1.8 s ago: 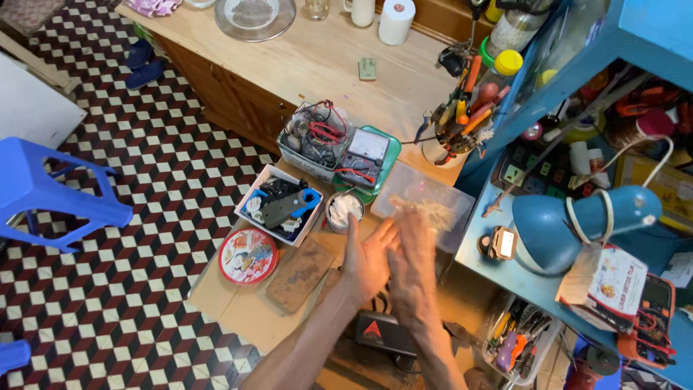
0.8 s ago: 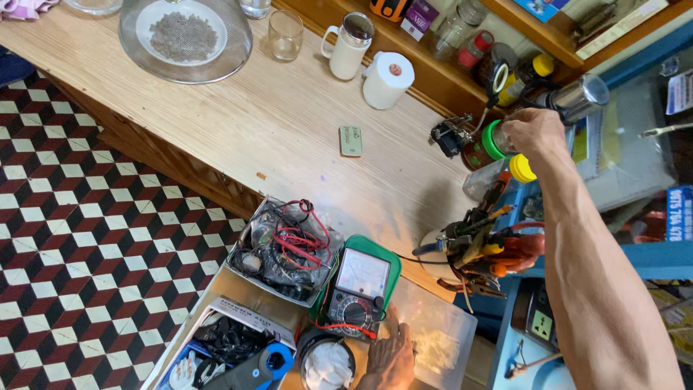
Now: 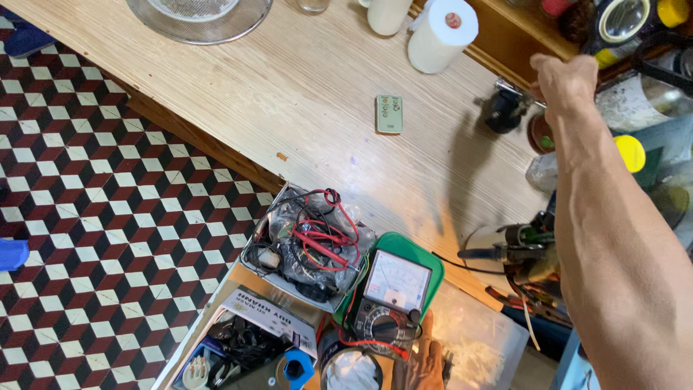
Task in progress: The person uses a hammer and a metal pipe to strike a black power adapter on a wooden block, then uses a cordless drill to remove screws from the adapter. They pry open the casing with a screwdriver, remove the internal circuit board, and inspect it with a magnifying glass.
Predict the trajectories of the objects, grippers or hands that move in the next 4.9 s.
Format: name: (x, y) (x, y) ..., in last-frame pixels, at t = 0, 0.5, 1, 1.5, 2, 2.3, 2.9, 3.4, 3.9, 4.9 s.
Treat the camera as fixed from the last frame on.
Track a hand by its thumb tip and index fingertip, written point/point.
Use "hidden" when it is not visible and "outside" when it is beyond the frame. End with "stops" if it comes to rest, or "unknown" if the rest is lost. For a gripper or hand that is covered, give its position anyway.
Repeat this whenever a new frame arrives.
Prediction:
magnifying glass on a stand with clips: (563, 70) outside outside outside stops
crumpled white cloth: (352, 372) (352, 372) (352, 372) (352, 377) outside outside outside outside outside outside
left hand: (441, 359)/(440, 342) (414, 374)/(420, 360) outside/(349, 387) (341, 369)/(336, 357) outside outside outside outside outside outside
right hand: (537, 44)/(547, 57) outside/(568, 370) outside outside outside outside outside outside outside outside

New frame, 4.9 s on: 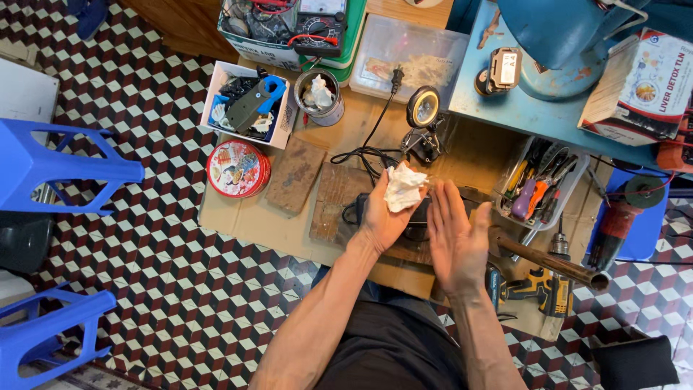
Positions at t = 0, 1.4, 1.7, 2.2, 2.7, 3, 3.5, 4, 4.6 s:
magnifying glass on a stand with clips: (422, 126) (422, 126) (422, 126) (422, 126) (447, 151) (517, 221) (478, 253) (452, 195) (466, 216)
crumpled white cloth: (404, 186) (326, 94) (331, 100) (321, 106) stops
black power adapter with cord: (412, 217) (412, 217) (412, 217) (402, 210) (397, 206) (391, 188) (403, 169) (394, 188) (438, 181)
left hand: (384, 173)/(406, 166) (330, 100)/(327, 94) (338, 119)/(338, 120) (382, 238)/(388, 193) (375, 240)/(379, 197) (377, 218)/(370, 186) (365, 164)/(398, 188) (363, 182)/(375, 211) (379, 179)/(416, 214)
right hand: (486, 207)/(440, 184) (413, 250)/(418, 245) (440, 290)/(439, 287) (442, 188)/(462, 171) (453, 161)/(457, 148) (507, 220)/(514, 212) (469, 255)/(469, 251) (449, 192)/(446, 203) (459, 211)/(454, 221)

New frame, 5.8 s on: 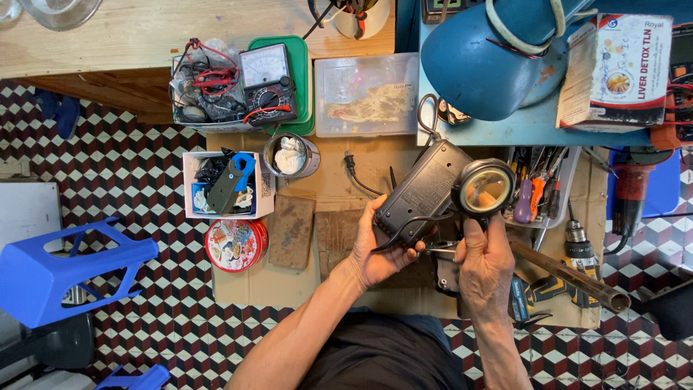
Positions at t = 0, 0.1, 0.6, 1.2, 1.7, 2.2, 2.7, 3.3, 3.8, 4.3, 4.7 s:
magnifying glass on a stand with clips: (476, 213) (456, 210) (434, 260) (460, 242) (458, 236) (462, 241) (490, 231) (466, 223) (458, 213) stops
black power adapter with cord: (422, 193) (419, 193) (413, 193) (397, 223) (405, 194) (381, 172) (387, 177) (409, 186) stops
left hand: (380, 195)/(425, 210) (381, 194)/(423, 212) (395, 199)/(406, 198) (394, 161)/(376, 192) (409, 202)/(409, 192) (368, 161)/(377, 158) (367, 157)/(381, 157) (387, 159)/(393, 172) stops
right hand: (470, 222)/(465, 207) (452, 222)/(456, 197) (429, 270)/(421, 261) (435, 245)/(440, 219) (439, 222)/(436, 215) (448, 234)/(445, 251) (479, 240)/(488, 235) (470, 233)/(456, 244) (461, 226)/(448, 249) stops

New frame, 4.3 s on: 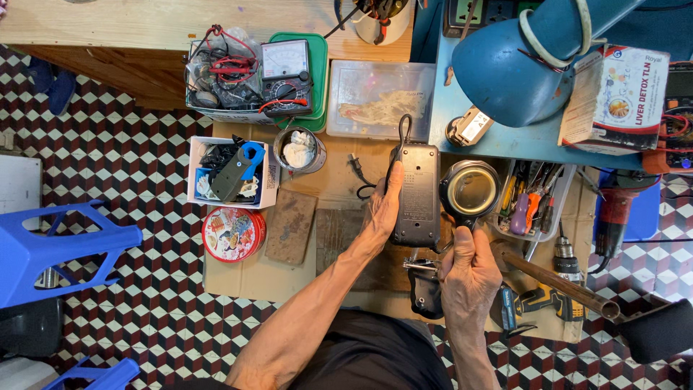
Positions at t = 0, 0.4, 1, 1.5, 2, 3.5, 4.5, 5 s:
magnifying glass on a stand with clips: (461, 221) (463, 222) (463, 222) (464, 223) (465, 223) (465, 225) (429, 230) (427, 228)
right hand: (463, 234)/(450, 257) (465, 234)/(450, 254) (464, 233)/(449, 253) (465, 233)/(448, 246) (466, 234)/(451, 253) (470, 237)/(449, 249) (427, 245)/(421, 231) (425, 243)/(421, 229)

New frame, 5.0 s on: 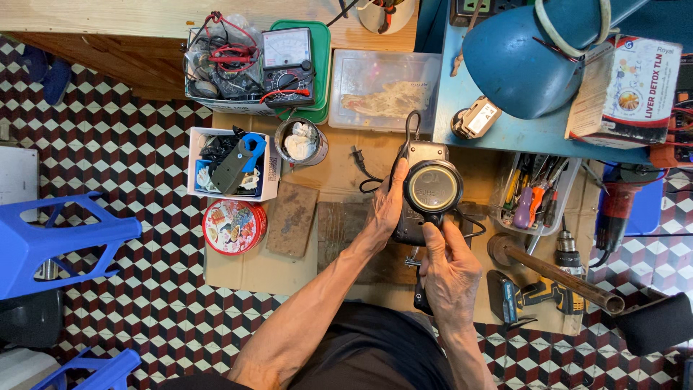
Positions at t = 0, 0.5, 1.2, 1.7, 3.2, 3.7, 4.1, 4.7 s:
magnifying glass on a stand with clips: (431, 217) (429, 216) (429, 218) (428, 220) (425, 230) stops
right hand: (428, 232)/(424, 218) (427, 230)/(426, 212) (425, 233)/(426, 213) (424, 234)/(425, 216) (422, 246)/(429, 221) stops

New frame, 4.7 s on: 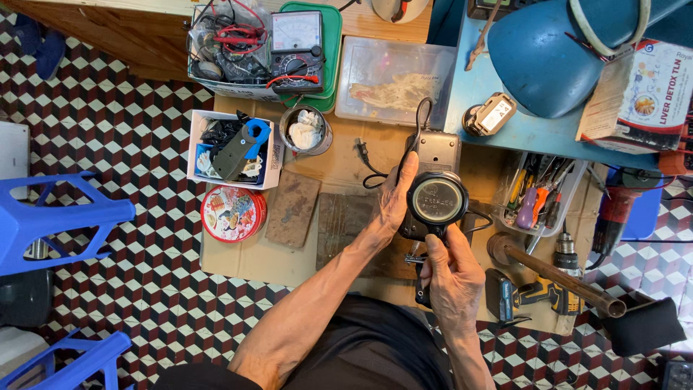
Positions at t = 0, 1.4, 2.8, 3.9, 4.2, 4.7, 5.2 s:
magnifying glass on a stand with clips: (435, 229) (383, 39) (363, 68) stops
black power adapter with cord: (431, 186) (336, 208) (417, 239) (408, 227) (410, 229) (411, 231) (405, 227)
left hand: (407, 158)/(417, 166) (324, 196)/(331, 189) (347, 159)/(352, 158) (409, 222)/(412, 204) (416, 223)/(410, 200) (416, 231)/(403, 198) (413, 221)/(410, 199)
right hand: (431, 243)/(437, 219) (392, 61)/(410, 55) (433, 256)/(420, 249) (406, 248)/(426, 220) (422, 245)/(423, 222) (410, 251)/(427, 242) (412, 237)/(416, 221)

